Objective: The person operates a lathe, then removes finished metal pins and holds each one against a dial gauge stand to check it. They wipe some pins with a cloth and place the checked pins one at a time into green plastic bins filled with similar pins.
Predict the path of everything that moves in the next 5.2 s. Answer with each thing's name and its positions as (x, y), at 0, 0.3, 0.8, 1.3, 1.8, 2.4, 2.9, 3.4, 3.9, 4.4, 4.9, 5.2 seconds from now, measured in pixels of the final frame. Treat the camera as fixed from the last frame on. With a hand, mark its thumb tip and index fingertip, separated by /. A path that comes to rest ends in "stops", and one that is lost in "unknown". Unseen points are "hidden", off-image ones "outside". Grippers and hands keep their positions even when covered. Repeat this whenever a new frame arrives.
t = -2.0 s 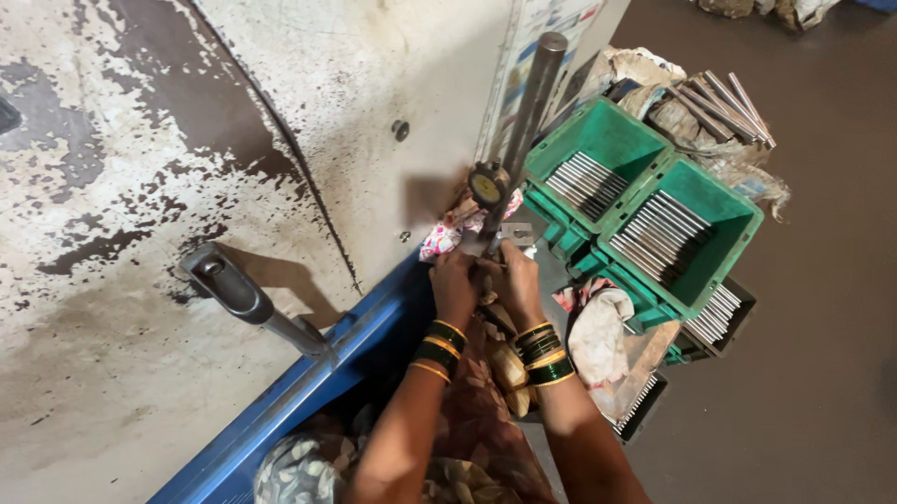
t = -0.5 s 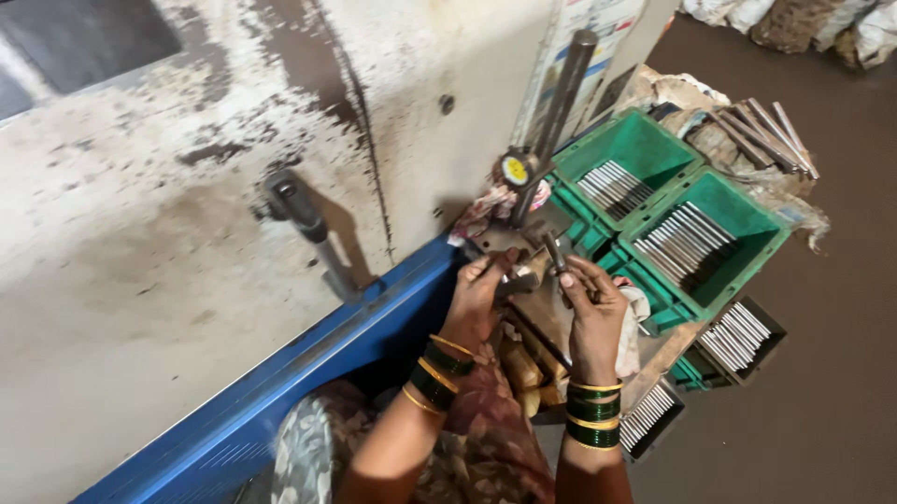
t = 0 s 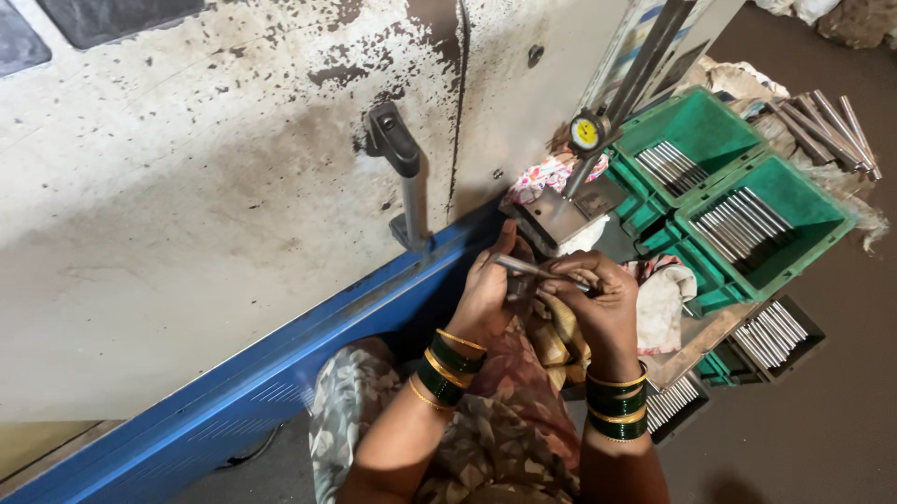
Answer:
polished steel pin: (538, 272) (522, 279) (528, 280) (519, 302) (531, 327) (635, 331) (665, 331) (582, 281) (509, 268) (495, 280) (480, 284) (477, 290)
small metal snap gauge: (520, 276) (504, 281) (517, 275) (511, 300) (519, 324) (612, 316) (636, 318) (569, 284) (509, 274) (497, 280) (486, 276) (486, 282)
left hand: (507, 221)/(521, 253) (492, 225)/(513, 258) (509, 228)/(523, 249) (514, 251)/(517, 280) (523, 267)/(531, 298) (613, 282)/(618, 300) (636, 282)/(641, 300) (569, 248)/(575, 260) (512, 234)/(512, 254) (495, 243)/(508, 255) (483, 247)/(497, 253) (484, 250)/(487, 275)
right hand: (553, 285)/(559, 270) (533, 290)/(538, 274) (536, 290)/(544, 276) (527, 317)/(532, 296) (536, 338)/(544, 324) (641, 344)/(646, 334) (670, 342)/(676, 331) (585, 291)/(595, 278) (521, 280)/(526, 269) (507, 292)/(514, 279) (493, 295)/(501, 285) (483, 300)/(491, 288)

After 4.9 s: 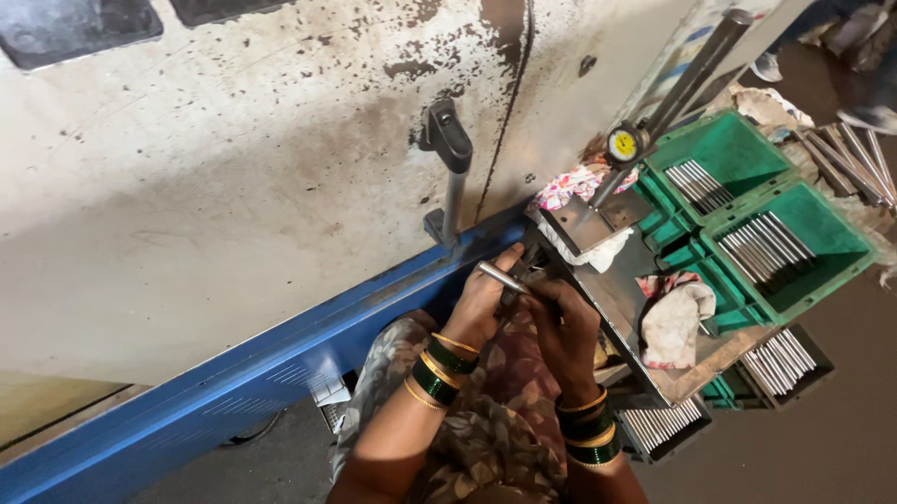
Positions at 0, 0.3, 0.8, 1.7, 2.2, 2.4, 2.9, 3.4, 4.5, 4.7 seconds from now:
polished steel pin: (513, 284) (510, 290) (518, 296) (514, 282) (527, 286) (523, 293) (524, 301) (521, 303) (513, 298) (516, 316)
small metal snap gauge: (516, 277) (516, 283) (526, 288) (524, 280) (537, 281) (532, 285) (534, 294) (526, 293) (515, 296) (510, 285)
left hand: (516, 250)/(528, 256) (516, 252)/(517, 277) (525, 261)/(529, 283) (528, 250)/(529, 269) (541, 251)/(548, 267) (542, 255)/(541, 281) (543, 270)/(534, 290) (534, 261)/(524, 290) (530, 260)/(521, 286) (519, 254)/(513, 273)
right hand: (525, 296)/(534, 286) (516, 300)/(523, 289) (506, 312)/(514, 297) (501, 295)/(515, 293) (514, 304)/(533, 310) (513, 312)/(537, 314) (510, 316)/(528, 317) (508, 320)/(524, 301) (541, 313)/(535, 307) (551, 314)/(538, 311)

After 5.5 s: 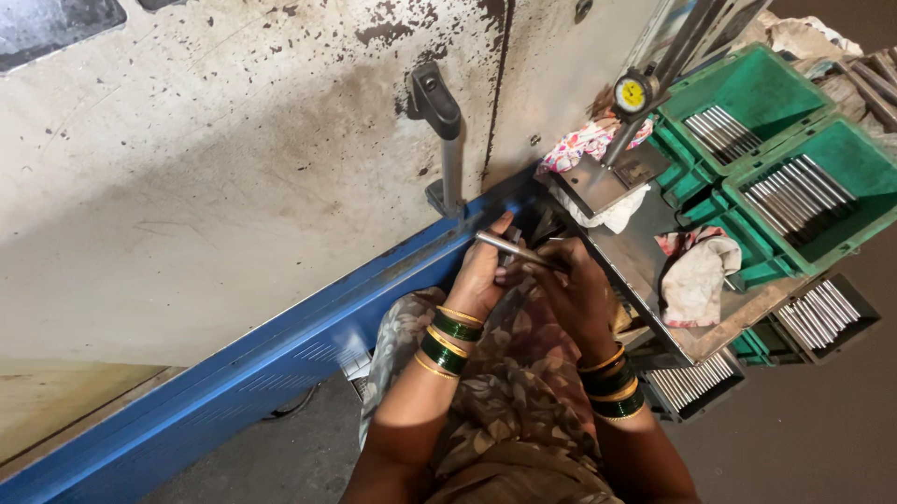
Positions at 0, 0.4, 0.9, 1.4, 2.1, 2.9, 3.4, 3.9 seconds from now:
polished steel pin: (519, 251) (509, 249) (504, 249) (507, 255) (573, 227) (687, 153) (683, 176) (583, 216)
small metal snap gauge: (509, 246) (504, 246) (504, 248) (512, 251) (547, 231) (658, 153) (650, 162) (650, 162)
dark flat snap gauge: (642, 165) (642, 165) (642, 165) (642, 165) (642, 165) (642, 165) (622, 187) (546, 224)
left hand: (504, 212)/(509, 249) (502, 212)/(505, 244) (500, 212)/(500, 238) (510, 219)/(510, 245) (534, 209)/(553, 219) (637, 182)/(643, 166) (614, 186)/(610, 185) (535, 198)/(554, 209)
right hand: (527, 266)/(547, 252) (526, 265)/(539, 250) (520, 267)/(525, 249) (500, 274)/(514, 267) (560, 235)/(560, 234) (670, 147)/(665, 152) (675, 169)/(669, 184) (607, 218)/(598, 224)

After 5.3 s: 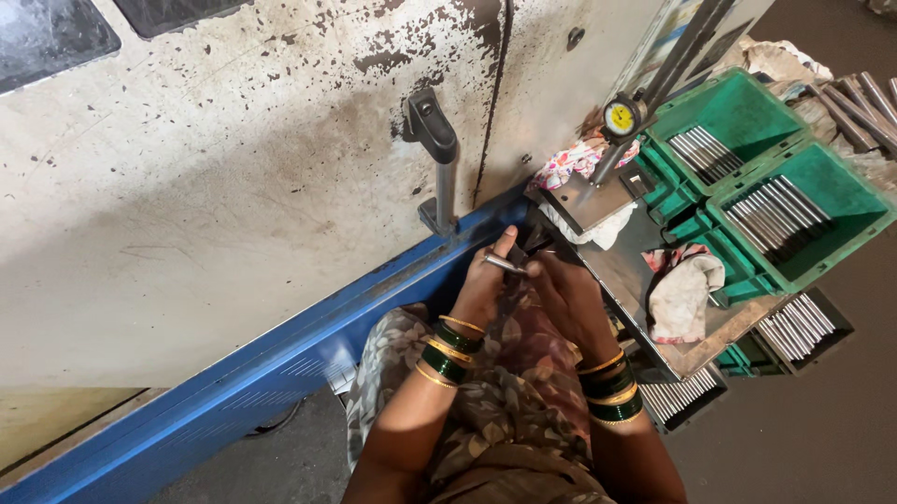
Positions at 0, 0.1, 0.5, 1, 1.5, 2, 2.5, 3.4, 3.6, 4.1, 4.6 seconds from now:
polished steel pin: (510, 266) (512, 268) (524, 263) (513, 257) (510, 260) (514, 266) (553, 266) (661, 179) (666, 182) (615, 222) (559, 252)
dark flat snap gauge: (514, 259) (516, 263) (505, 262) (504, 260) (507, 260) (513, 262) (543, 250) (638, 173) (639, 174) (640, 184) (640, 184)
left hand: (512, 228)/(522, 258) (515, 232)/(523, 257) (501, 235)/(502, 257) (501, 231)/(504, 258) (504, 231)/(509, 259) (510, 232)/(524, 257) (518, 230)/(534, 254) (570, 250)/(579, 255) (571, 250)/(581, 256) (588, 240)/(590, 214) (558, 262)/(566, 248)
right hand: (526, 267)/(537, 276) (508, 285)/(533, 284) (513, 278)/(522, 268) (532, 271)/(529, 253) (521, 272)/(523, 259) (521, 280)/(524, 262) (535, 265)/(549, 270) (645, 169)/(642, 183) (647, 175)/(655, 183) (607, 246)/(617, 218) (574, 279)/(563, 268)

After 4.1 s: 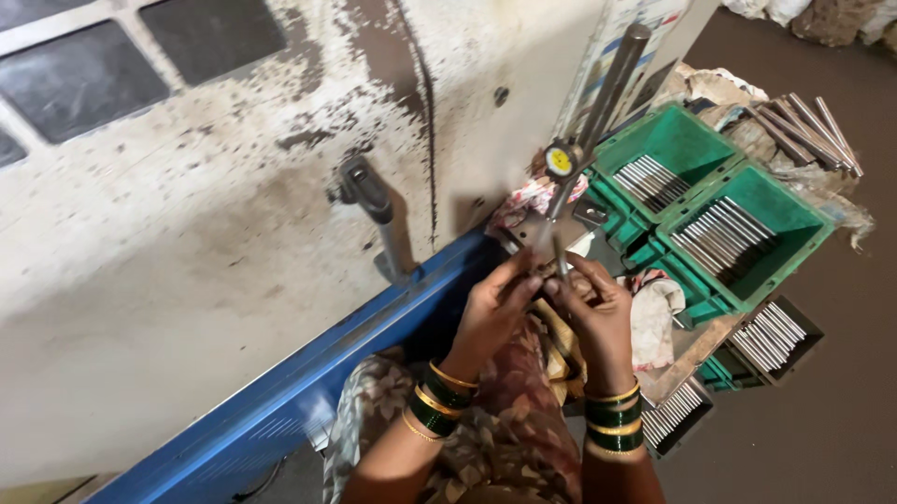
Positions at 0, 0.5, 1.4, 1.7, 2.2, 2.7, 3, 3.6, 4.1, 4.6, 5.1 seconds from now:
polished steel pin: (561, 262) (504, 300) (537, 341) (537, 336) (536, 337) (541, 336) (534, 333) (516, 318) (488, 327) (488, 319) (503, 296)
left hand: (534, 283)/(536, 256) (501, 311)/(507, 296) (531, 352)/(532, 328) (534, 345)/(531, 320) (544, 349)/(537, 320) (522, 359)/(541, 320) (532, 341)/(540, 320) (506, 334)/(517, 307) (478, 301)/(492, 289) (474, 287)/(483, 297) (495, 276)/(495, 287)
right hand: (554, 286)/(563, 258) (521, 324)/(511, 314) (515, 319)/(515, 305) (513, 318)/(512, 303) (539, 318)/(509, 306) (522, 317)/(511, 299) (521, 312)/(517, 298) (518, 318)/(521, 302) (500, 343)/(480, 329) (503, 317)/(477, 314) (522, 294)/(499, 295)

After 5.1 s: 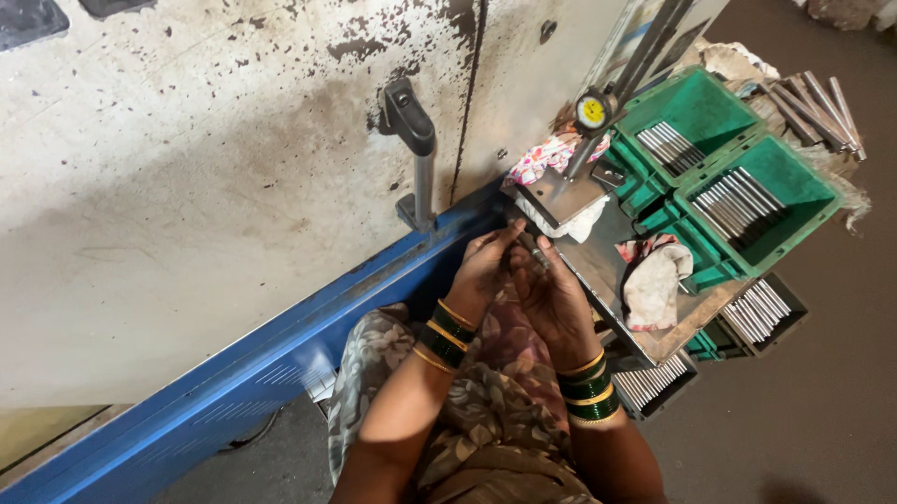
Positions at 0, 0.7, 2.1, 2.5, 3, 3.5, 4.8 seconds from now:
polished steel pin: (527, 244) (544, 227) (696, 106) (671, 117) (672, 132) (669, 132) hidden
left hand: (519, 224)/(518, 236) (547, 224)/(551, 216) (670, 172)/(676, 167) (675, 168)/(679, 162) (667, 179)/(671, 172) (668, 179)/(671, 171) (721, 234)/(716, 230)
right hand: (549, 241)/(526, 241) (540, 262)/(536, 245) (687, 120)/(699, 112) (673, 132)/(676, 122) (670, 144)/(669, 139) (665, 139)/(663, 139) (703, 250)/(704, 248)

